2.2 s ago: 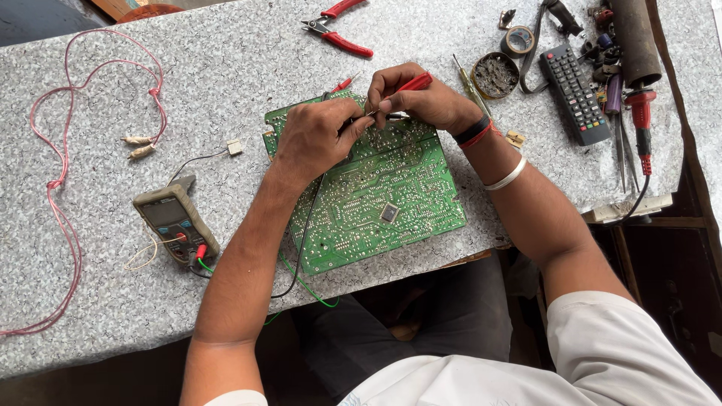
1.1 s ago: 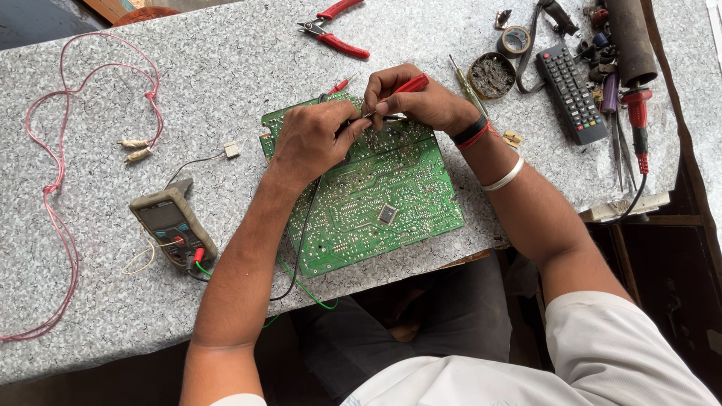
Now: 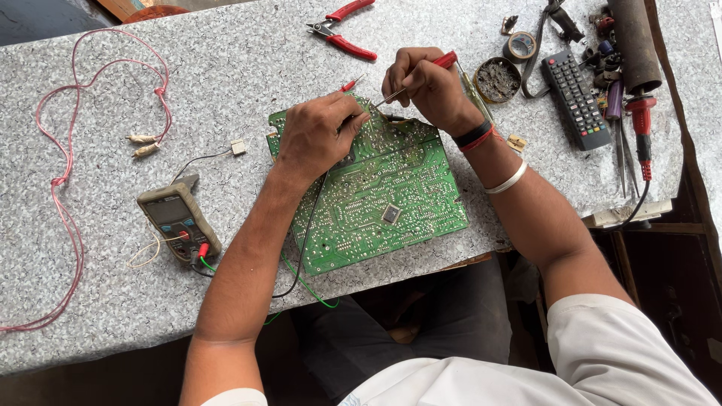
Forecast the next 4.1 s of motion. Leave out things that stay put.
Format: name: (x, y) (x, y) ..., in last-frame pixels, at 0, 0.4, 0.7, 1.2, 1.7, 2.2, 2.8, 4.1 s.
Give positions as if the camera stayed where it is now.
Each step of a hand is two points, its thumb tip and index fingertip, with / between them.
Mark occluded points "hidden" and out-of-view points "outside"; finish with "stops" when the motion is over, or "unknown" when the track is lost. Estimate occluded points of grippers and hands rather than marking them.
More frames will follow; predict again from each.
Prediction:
red-handled screwdriver: (420, 78) (409, 86) (410, 89) (389, 73) (390, 74) (387, 72) (395, 71) (400, 74)
right hand: (411, 82)/(402, 91) (403, 91)/(391, 99) (402, 94)/(391, 101) (384, 98)/(376, 85) (381, 101)/(375, 90) (378, 99)/(362, 76) (380, 97)/(370, 86) (377, 98)/(376, 89)

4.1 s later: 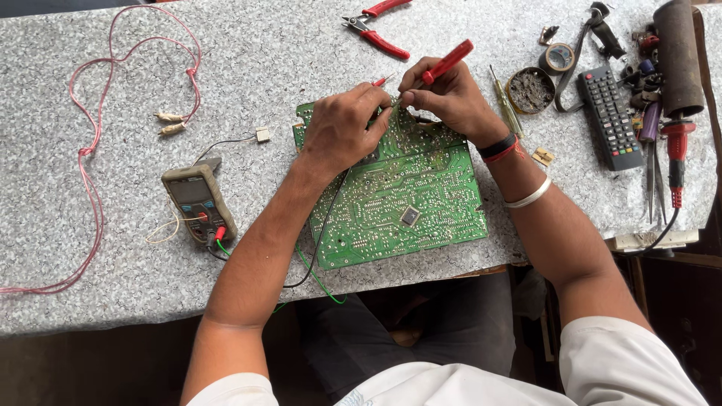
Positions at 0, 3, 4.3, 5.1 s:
red-handled screwdriver: (430, 76) (440, 111) (371, 108) (392, 115)
left hand: (391, 113)/(383, 107) (395, 126)/(384, 96) (344, 122)/(344, 99) (363, 123)/(361, 101)
right hand: (404, 99)/(404, 89) (414, 125)/(417, 117) (360, 132)/(361, 115) (376, 136)/(376, 120)

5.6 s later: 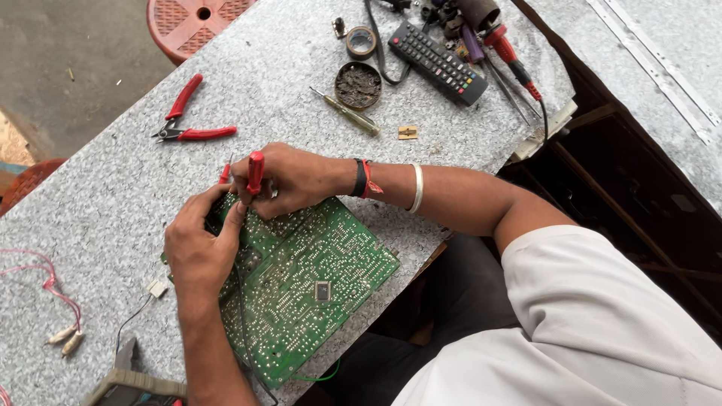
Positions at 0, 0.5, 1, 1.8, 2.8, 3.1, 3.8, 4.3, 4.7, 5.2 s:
red-handled screwdriver: (254, 184) (262, 180) (268, 175) (240, 182) (239, 180) (238, 181) (235, 183) stops
left hand: (242, 204)/(226, 185) (247, 201)/(231, 182) (254, 198)/(236, 181) (233, 205)/(218, 184) (233, 204)/(215, 184) (233, 204)/(215, 184) (231, 206)/(211, 185) (231, 206)/(212, 184) (230, 206)/(211, 188) (227, 206)/(208, 192)
right hand: (255, 209)/(253, 196) (262, 204)/(259, 192) (268, 202)/(263, 190) (246, 208)/(232, 191) (243, 208)/(236, 191) (242, 208)/(235, 192) (238, 211)/(235, 194) (240, 210)/(234, 193) (238, 211)/(235, 192) (235, 213)/(233, 191)

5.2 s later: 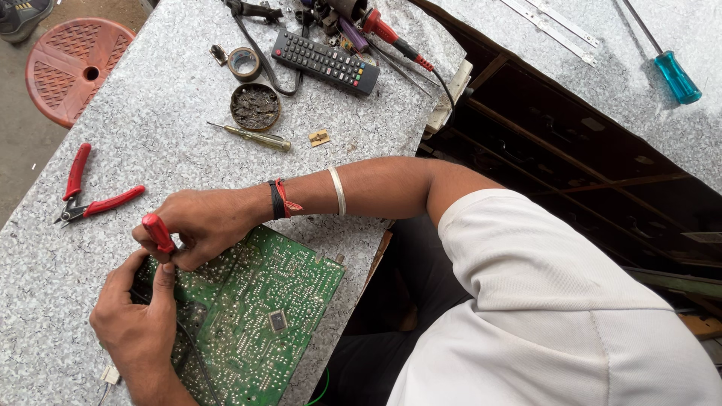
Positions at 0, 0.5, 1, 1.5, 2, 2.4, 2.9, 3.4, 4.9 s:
red-handled screwdriver: (165, 242) (168, 241) (183, 228) (193, 217) (191, 221) (189, 220) (193, 217) (193, 216) (200, 207)
left hand: (171, 262)/(146, 255) (172, 263)/(147, 249) (184, 254)/(161, 240) (190, 245)/(166, 233) (187, 247)/(164, 235) (187, 249)/(163, 235) (192, 244)/(168, 232) (193, 244)/(168, 232) (195, 239)/(171, 228)
right hand: (177, 268)/(167, 247) (181, 265)/(170, 251) (196, 250)/(187, 240) (203, 243)/(194, 232) (201, 246)/(194, 233) (199, 246)/(196, 232) (200, 243)/(197, 227) (200, 242)/(197, 226) (208, 231)/(199, 223)

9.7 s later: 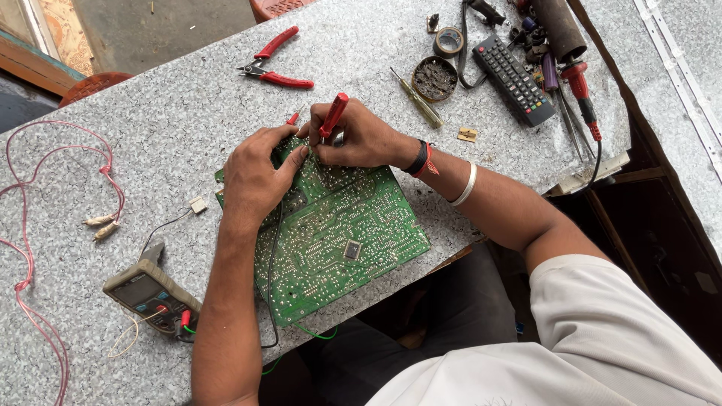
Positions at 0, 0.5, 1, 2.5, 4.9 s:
red-handled screwdriver: (326, 129) (329, 127) (330, 128) (338, 123) (343, 121)
right hand: (320, 151)/(319, 141) (323, 150)/(321, 139) (324, 151)/(322, 140) (333, 144)/(330, 138) (343, 108)/(354, 118)

